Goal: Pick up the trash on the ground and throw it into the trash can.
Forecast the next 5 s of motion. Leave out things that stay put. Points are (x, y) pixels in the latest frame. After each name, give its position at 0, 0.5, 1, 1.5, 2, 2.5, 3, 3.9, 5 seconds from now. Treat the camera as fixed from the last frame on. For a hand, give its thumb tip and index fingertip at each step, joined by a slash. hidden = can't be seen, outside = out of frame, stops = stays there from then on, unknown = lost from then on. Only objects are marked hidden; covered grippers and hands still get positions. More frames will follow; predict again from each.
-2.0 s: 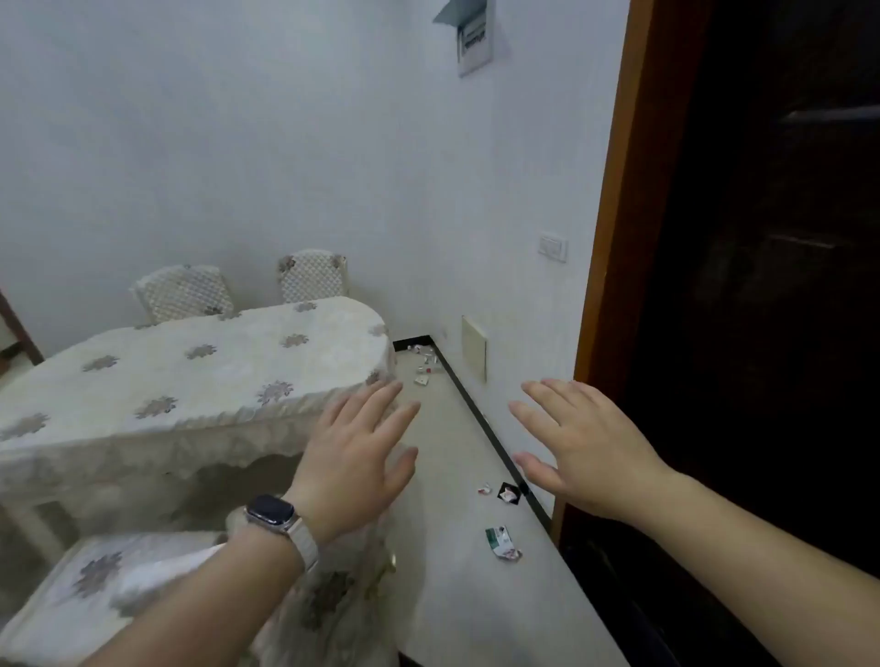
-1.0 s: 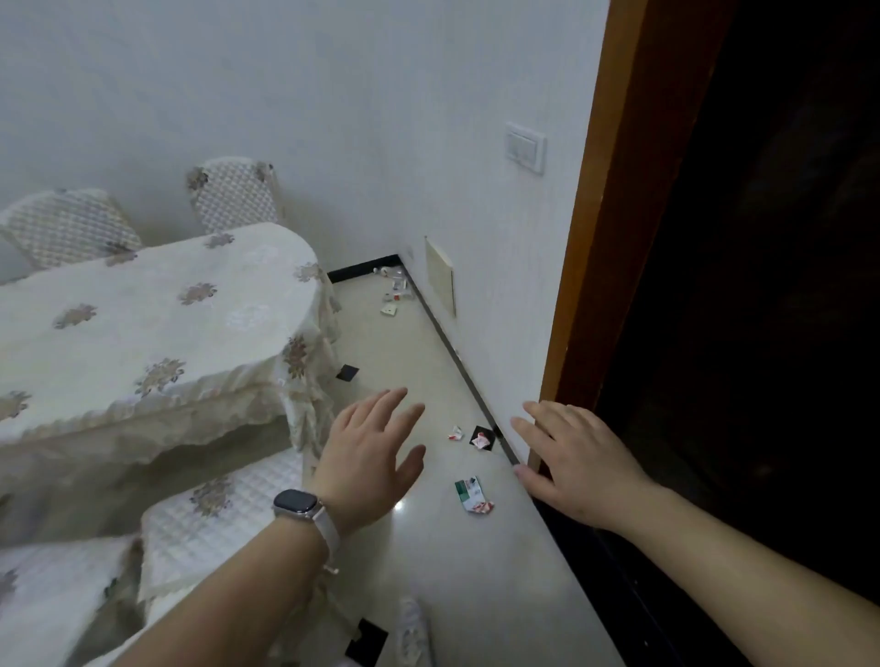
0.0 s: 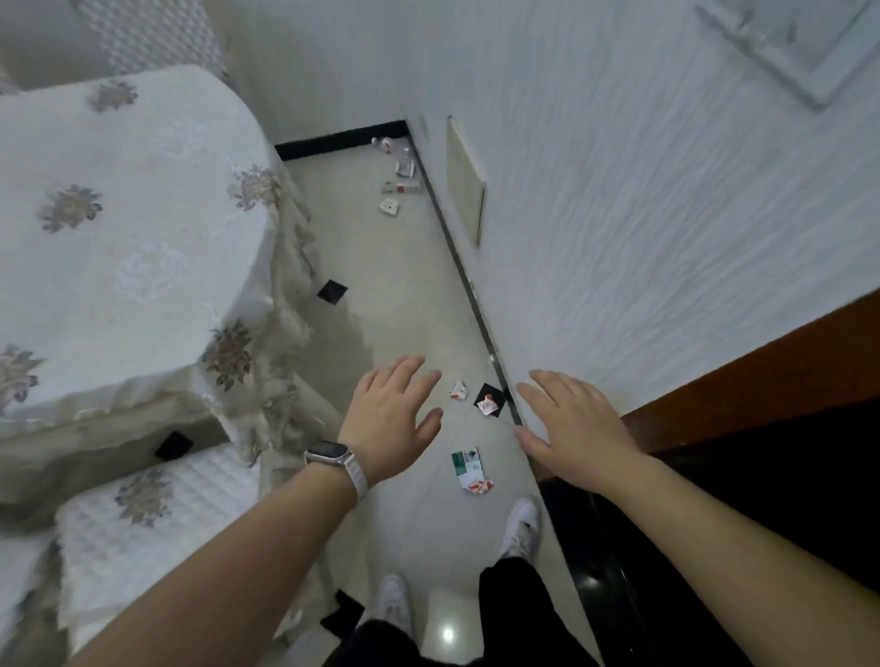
green and white plastic wrapper: (470, 470) (470, 470) (470, 470) (470, 470) (473, 471) (459, 443) (455, 441) (430, 402) (263, 292)
crumpled red and white wrapper: (488, 404) (488, 404) (488, 404) (488, 404) (485, 412) (455, 399) (462, 394) (449, 384) (340, 273)
left hand: (437, 412)/(432, 382) (470, 398)/(462, 375) (461, 429)/(456, 414) (468, 444)/(463, 430) (466, 453)/(464, 451) (447, 435)/(446, 435) (442, 433)/(442, 434) (418, 400)/(417, 403) (237, 299)/(237, 298)
right hand: (521, 431)/(528, 401) (522, 395)/(528, 370) (489, 414)/(494, 397) (485, 412)/(482, 395) (490, 409)/(488, 405) (454, 395)/(449, 388) (463, 400)/(462, 388) (448, 386)/(455, 389) (331, 281)/(350, 289)

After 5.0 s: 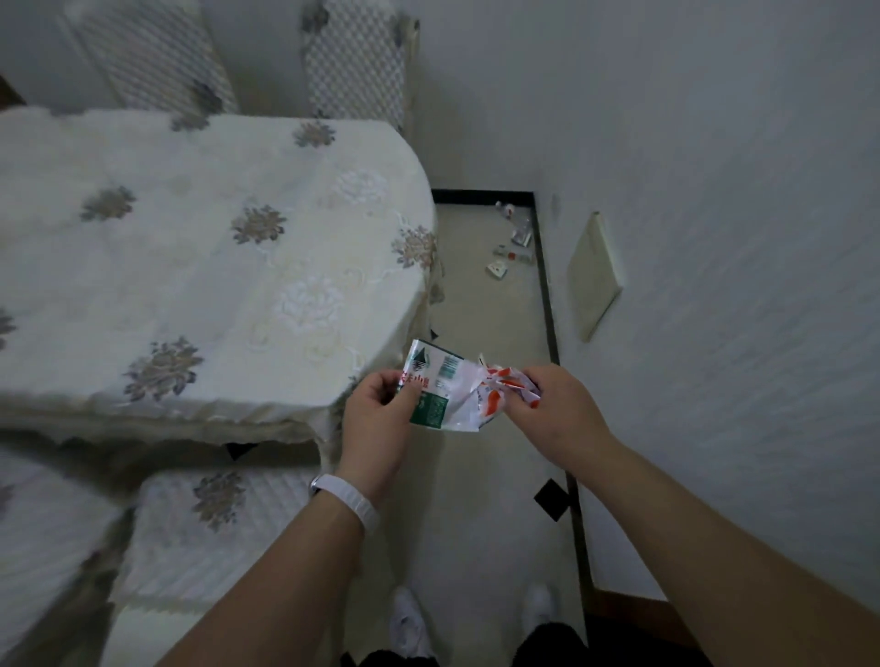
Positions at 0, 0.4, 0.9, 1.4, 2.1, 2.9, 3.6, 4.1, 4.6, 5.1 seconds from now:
green and white plastic wrapper: (448, 389) (392, 378) outside hidden hidden hidden hidden hidden hidden hidden
crumpled red and white wrapper: (520, 386) (472, 344) (259, 516) outside hidden hidden hidden hidden hidden hidden
left hand: (414, 383)/(417, 384) (339, 382)/(344, 386) outside unknown
right hand: (506, 390)/(526, 407) (461, 352)/(484, 364) (252, 529)/(284, 524) outside unknown

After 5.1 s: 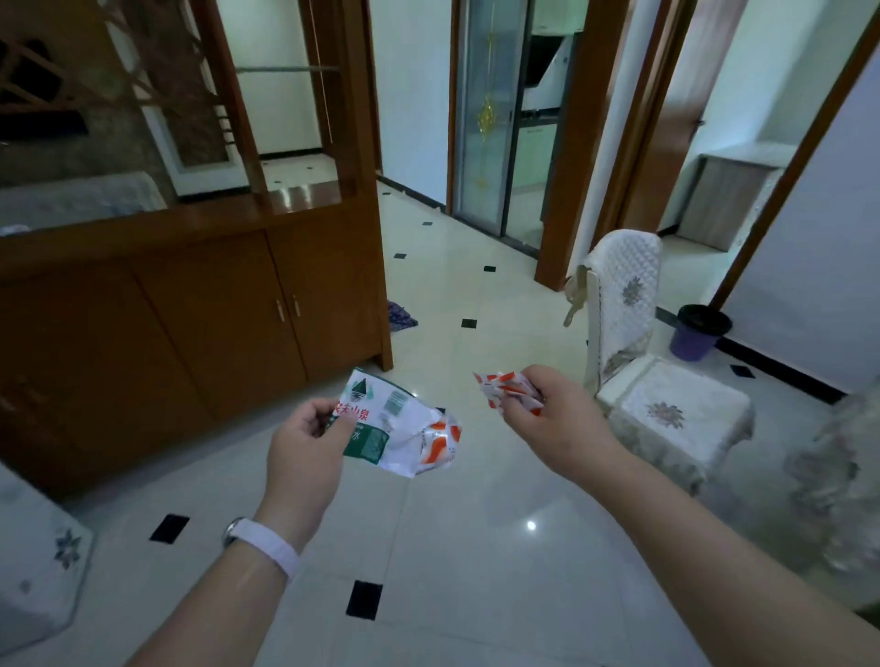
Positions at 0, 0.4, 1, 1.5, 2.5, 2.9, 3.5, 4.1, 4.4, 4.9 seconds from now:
green and white plastic wrapper: (395, 426) (337, 307) (404, 238) (441, 200) (476, 136) (521, 124) (541, 116) (568, 119) (601, 118) (654, 126)
crumpled red and white wrapper: (512, 392) (421, 300) (457, 233) (486, 201) (513, 142) (556, 128) (566, 114) (589, 116) (625, 121) (674, 127)
left hand: (348, 414)/(351, 411) (313, 302)/(315, 301) (385, 235)/(387, 234) (427, 200)/(427, 197) (473, 136)/(472, 134) (517, 127)/(517, 125) (540, 118)/(540, 117) (567, 119)/(568, 119) (600, 117)/(601, 118) (652, 126)/(653, 126)
right hand: (509, 399)/(529, 412) (424, 306)/(428, 311) (457, 237)/(461, 240) (484, 202)/(489, 207) (510, 144)/(509, 147) (553, 129)/(553, 133) (563, 117)/(563, 118) (589, 119)/(585, 118) (622, 123)/(620, 124) (673, 130)/(668, 128)

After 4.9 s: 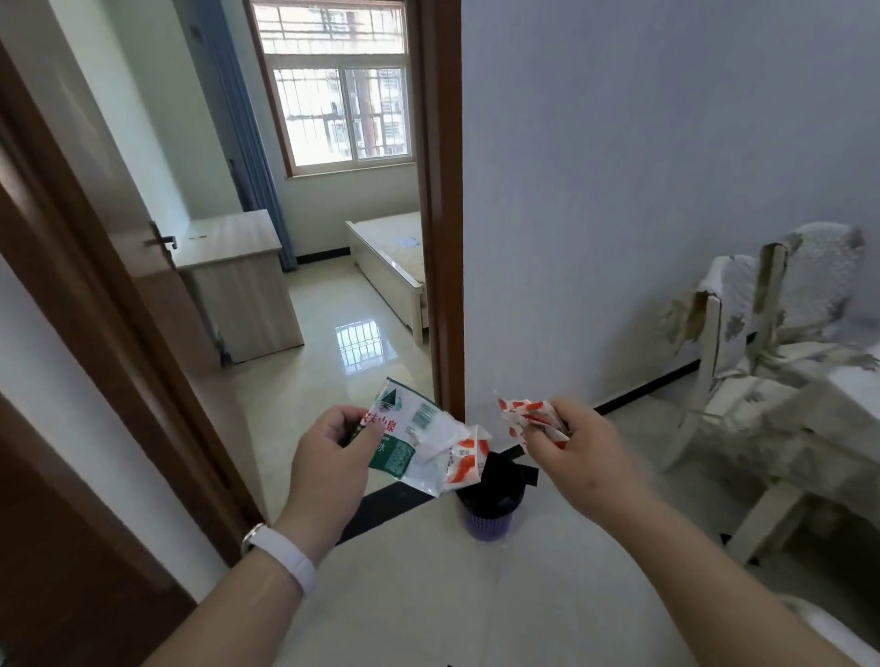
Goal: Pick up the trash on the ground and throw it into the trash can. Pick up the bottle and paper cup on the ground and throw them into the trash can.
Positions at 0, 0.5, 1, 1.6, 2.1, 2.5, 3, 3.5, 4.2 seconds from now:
green and white plastic wrapper: (422, 439) (414, 350) (413, 319) (468, 325) (487, 365) (487, 419) (483, 466) (496, 446) hidden
crumpled red and white wrapper: (535, 421) (491, 341) (470, 314) (516, 324) (522, 362) (510, 417) (499, 471) hidden hidden
left hand: (374, 422)/(380, 424) (386, 338)/(391, 341) (396, 310)/(399, 311) (454, 318)/(455, 320) (476, 358)/(477, 358) (478, 410)/(478, 413) (477, 460)/(477, 462) (479, 434)/(483, 433) (506, 365)/(513, 369)
right hand: (529, 426)/(546, 444) (483, 347)/(492, 357) (465, 318)/(471, 325) (513, 328)/(515, 331) (519, 366)/(522, 366) (509, 418)/(510, 421) (498, 474)/(501, 476) (503, 454)/(510, 457) (519, 377)/(533, 386)

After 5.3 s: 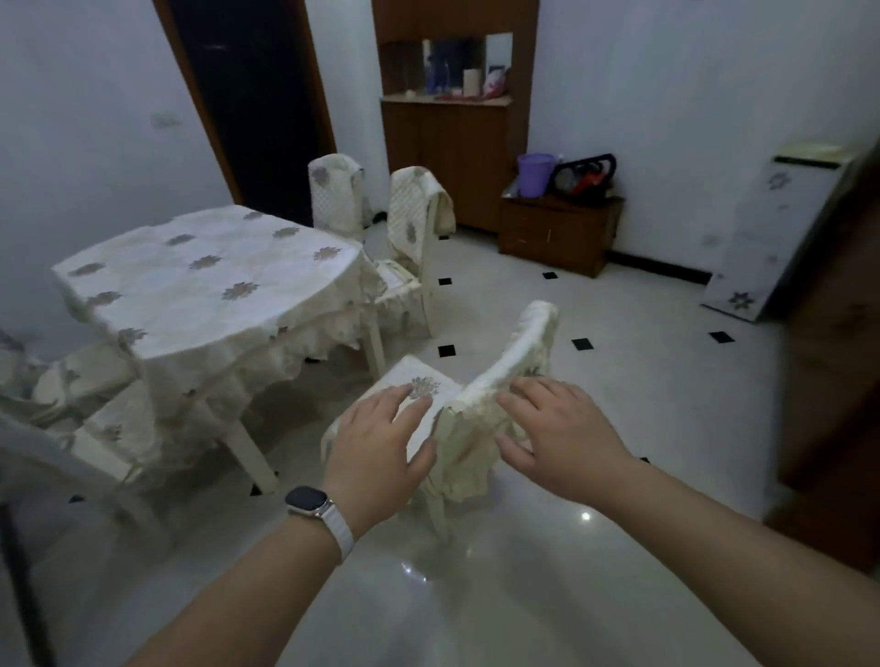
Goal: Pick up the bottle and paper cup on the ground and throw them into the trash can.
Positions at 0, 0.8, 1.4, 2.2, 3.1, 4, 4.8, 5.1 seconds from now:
left hand: (429, 440)/(422, 407) (589, 305)/(586, 293) (610, 262)/(608, 255) (691, 195)/(684, 193) (611, 155)/(607, 152) (575, 127)/(568, 126) (506, 117)/(500, 117) (490, 123)/(484, 122)
right hand: (502, 438)/(508, 407) (640, 315)/(648, 303) (653, 257)/(659, 251) (734, 196)/(734, 197) (636, 152)/(637, 152) (589, 127)/(585, 126) (518, 116)/(516, 116) (502, 118)/(499, 118)

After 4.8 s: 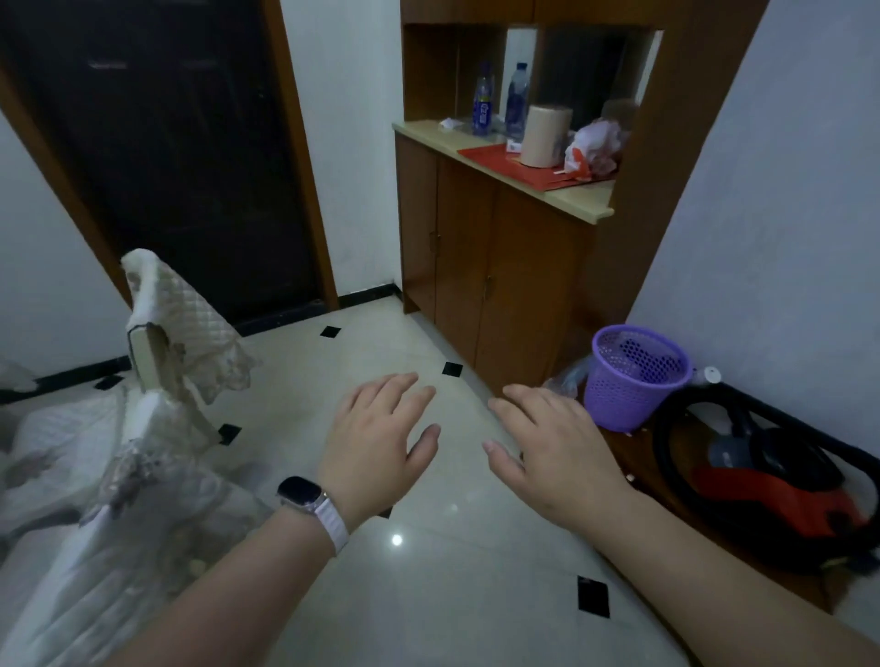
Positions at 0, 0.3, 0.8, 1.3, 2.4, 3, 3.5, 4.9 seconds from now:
left hand: (431, 428)/(424, 398) (406, 373)/(399, 353) (408, 254)/(396, 242) (349, 236)/(339, 231) (277, 168)/(269, 170) (236, 165)/(227, 162) (159, 153)/(152, 151) outside
right hand: (492, 439)/(501, 408) (462, 369)/(465, 348) (459, 256)/(456, 251) (389, 232)/(388, 230) (296, 164)/(292, 168) (246, 152)/(239, 156) (178, 142)/(171, 141) outside

